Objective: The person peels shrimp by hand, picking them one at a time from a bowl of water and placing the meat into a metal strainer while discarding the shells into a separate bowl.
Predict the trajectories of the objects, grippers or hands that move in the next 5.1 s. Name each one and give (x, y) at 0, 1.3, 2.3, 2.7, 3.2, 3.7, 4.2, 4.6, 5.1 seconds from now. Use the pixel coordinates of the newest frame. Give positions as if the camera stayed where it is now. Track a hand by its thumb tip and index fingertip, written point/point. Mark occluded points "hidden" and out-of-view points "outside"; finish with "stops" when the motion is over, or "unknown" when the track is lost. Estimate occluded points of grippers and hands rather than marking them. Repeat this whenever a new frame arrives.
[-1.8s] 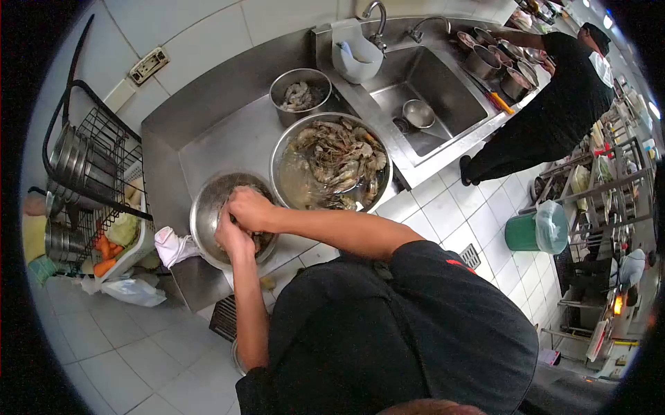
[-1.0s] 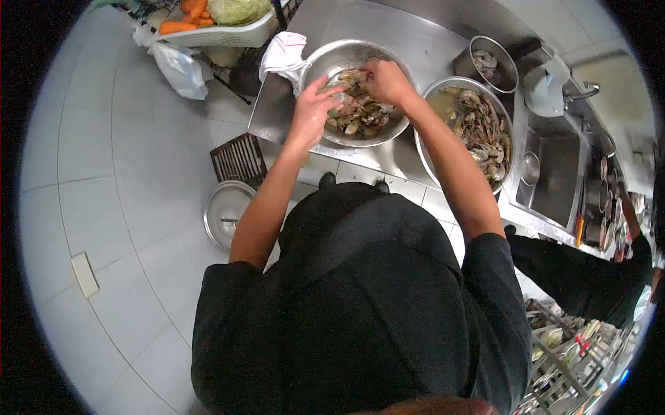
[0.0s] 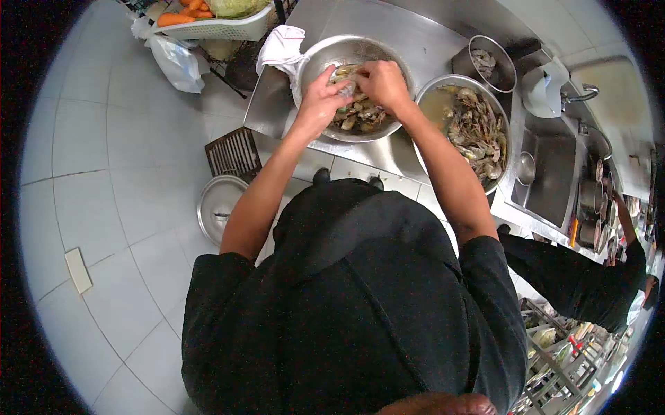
raw shrimp: (346, 87) (342, 100) (359, 105) (479, 85) hidden hidden hidden hidden hidden
brownish shrimp piece: hidden hidden hidden hidden hidden (444, 105) (401, 80) (352, 83) hidden
left hand: (346, 100)/(334, 69) (343, 107)/(353, 99) (356, 99)/(360, 98) (397, 114)/(396, 116) (440, 163)/(438, 153) (435, 116)/(431, 101) (391, 77)/(393, 71) (341, 81)/(347, 76) (348, 91)/(345, 79)
right hand: (360, 79)/(358, 72) (351, 112)/(348, 101) (375, 96)/(369, 91) (490, 82)/(485, 80) (441, 128)/(438, 122) (450, 114)/(447, 101) (404, 87)/(402, 82) (357, 81)/(357, 76) (410, 93)/(409, 84)

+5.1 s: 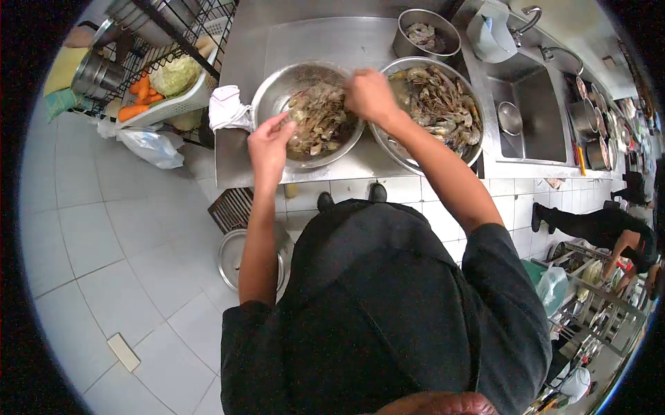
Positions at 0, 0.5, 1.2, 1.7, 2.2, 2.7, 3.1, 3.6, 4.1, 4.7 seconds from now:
raw shrimp: hidden (427, 109) (389, 94) (338, 108) (330, 121) (323, 108) (317, 105) (296, 116) (309, 110) (320, 108)
left hand: (292, 124)/(287, 114) (397, 96)/(396, 94) (383, 96)/(383, 89) (333, 100)/(344, 99) (324, 111)/(332, 109) (318, 101)/(324, 97) (314, 112)/(309, 98) (289, 112)/(290, 107) (295, 111)/(298, 107) (318, 99)/(306, 87)
right hand: (353, 99)/(350, 91) (433, 110)/(432, 107) (390, 99)/(391, 91) (344, 112)/(345, 113) (333, 123)/(335, 125) (325, 108)/(330, 109) (323, 108)/(321, 98) (306, 117)/(293, 101) (327, 105)/(313, 90) (330, 106)/(314, 90)

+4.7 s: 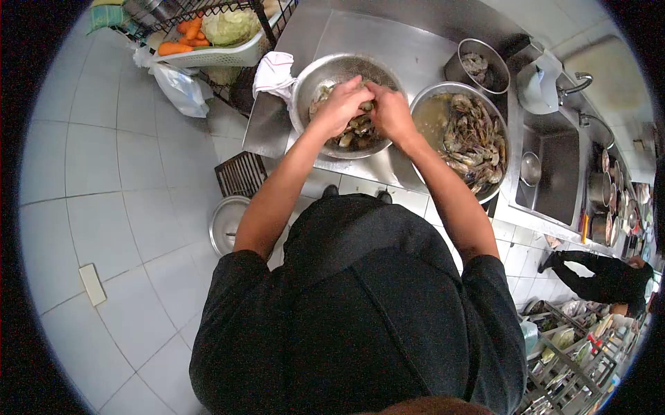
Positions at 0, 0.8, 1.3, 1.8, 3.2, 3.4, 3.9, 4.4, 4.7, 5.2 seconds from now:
raw shrimp: (367, 104) (356, 107) (331, 114) (341, 128) (338, 106) (335, 108) (314, 114) (437, 134) (465, 130) hidden
left hand: (369, 95)/(358, 80) (354, 118)/(344, 77) (329, 116)/(327, 99) (345, 114)/(346, 106) (336, 107)/(338, 98) (333, 109)/(336, 100) (307, 115)/(307, 104) (439, 135)/(439, 125) (466, 129)/(464, 119) (489, 143)/(486, 140)
right hand: (377, 106)/(367, 85) (369, 107)/(363, 94) (374, 96)/(375, 89) (352, 126)/(355, 119) (349, 95)/(338, 89) (346, 107)/(343, 102) (359, 97)/(362, 84) (444, 144)/(441, 135) (496, 170)/(497, 164) (490, 204)/(488, 196)

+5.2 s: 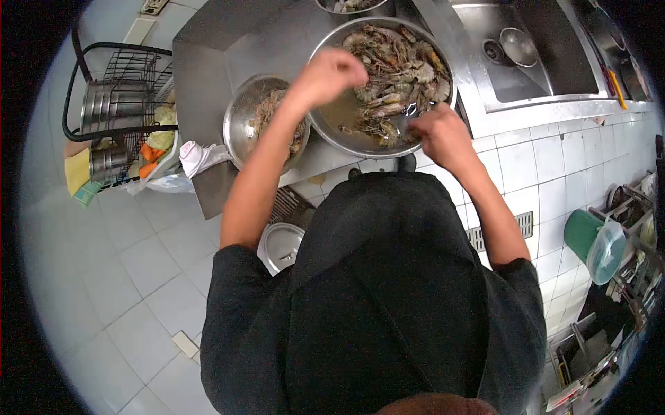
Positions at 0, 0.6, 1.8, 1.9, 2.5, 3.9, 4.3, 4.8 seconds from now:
raw shrimp: hidden (360, 123) (229, 121) (227, 128) (239, 154) (248, 146) (238, 163) (249, 165)
left hand: (364, 77)/(363, 75) (317, 127)/(313, 118) (229, 129)/(223, 121) (225, 135)/(219, 128) (233, 157)/(237, 150) (244, 153)/(245, 139) (233, 165)/(234, 152) (245, 161)/(248, 146)
right hand: (428, 137)/(418, 129) (375, 129)/(373, 124) (236, 128)/(233, 117) (232, 134)/(232, 125) (245, 153)/(248, 147) (254, 143)/(250, 136) (255, 123)/(247, 113) (250, 162)/(239, 158)

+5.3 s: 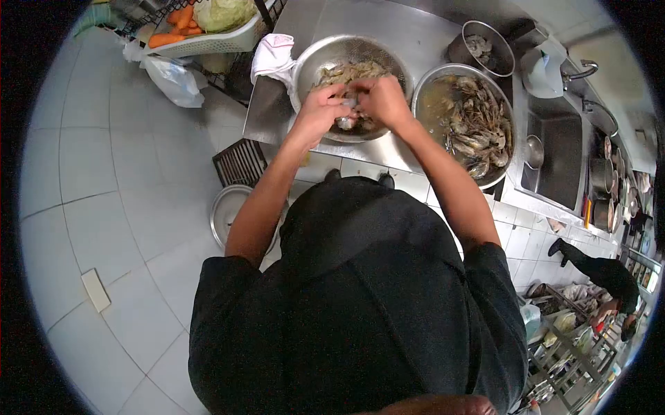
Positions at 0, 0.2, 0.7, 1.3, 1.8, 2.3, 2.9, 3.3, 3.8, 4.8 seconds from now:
raw shrimp: (347, 110) (343, 111) (360, 105) (361, 87) (497, 58) hidden hidden hidden hidden hidden
raw shrimp: hidden hidden hidden hidden hidden hidden (467, 143) (449, 113) (370, 83) (353, 99)
left hand: (351, 108)/(347, 87) (342, 108)/(341, 94) (357, 106)/(356, 98) (356, 86)/(351, 78) (498, 50)/(501, 50) (459, 102)/(454, 99) (413, 134)/(413, 128) (436, 137)/(433, 107) (367, 92)/(364, 78) (348, 98)/(352, 99)
right hand: (366, 93)/(357, 80) (374, 75)/(369, 59) (378, 98)/(372, 91) (382, 85)/(375, 68) (479, 173)/(477, 167) (460, 166)/(463, 166) (471, 142)/(469, 136) (465, 102)/(461, 97) (381, 82)/(387, 68) (364, 98)/(362, 94)

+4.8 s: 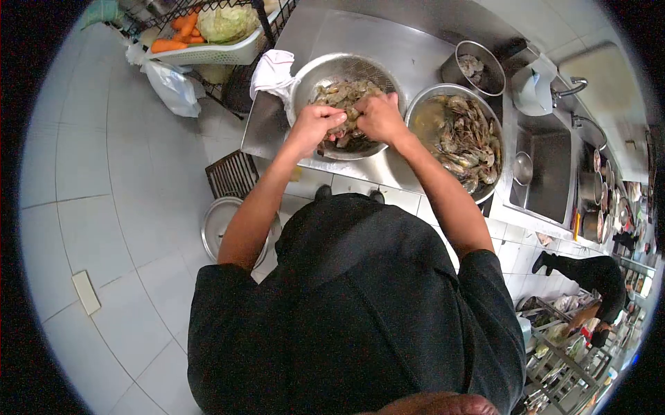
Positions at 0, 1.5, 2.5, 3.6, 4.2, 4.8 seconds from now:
raw shrimp: (348, 117) (344, 106) (341, 109) (329, 102) (352, 121) (338, 124)
left hand: (344, 116)/(347, 118) (340, 99)/(347, 102) (335, 109)/(339, 99) (326, 115)/(330, 100) (353, 116)/(361, 108) (337, 117)/(342, 108)
right hand: (359, 117)/(357, 113) (349, 120)/(354, 114) (384, 100)/(383, 93) (385, 111)/(385, 101) (357, 129)/(360, 111) (345, 127)/(349, 117)

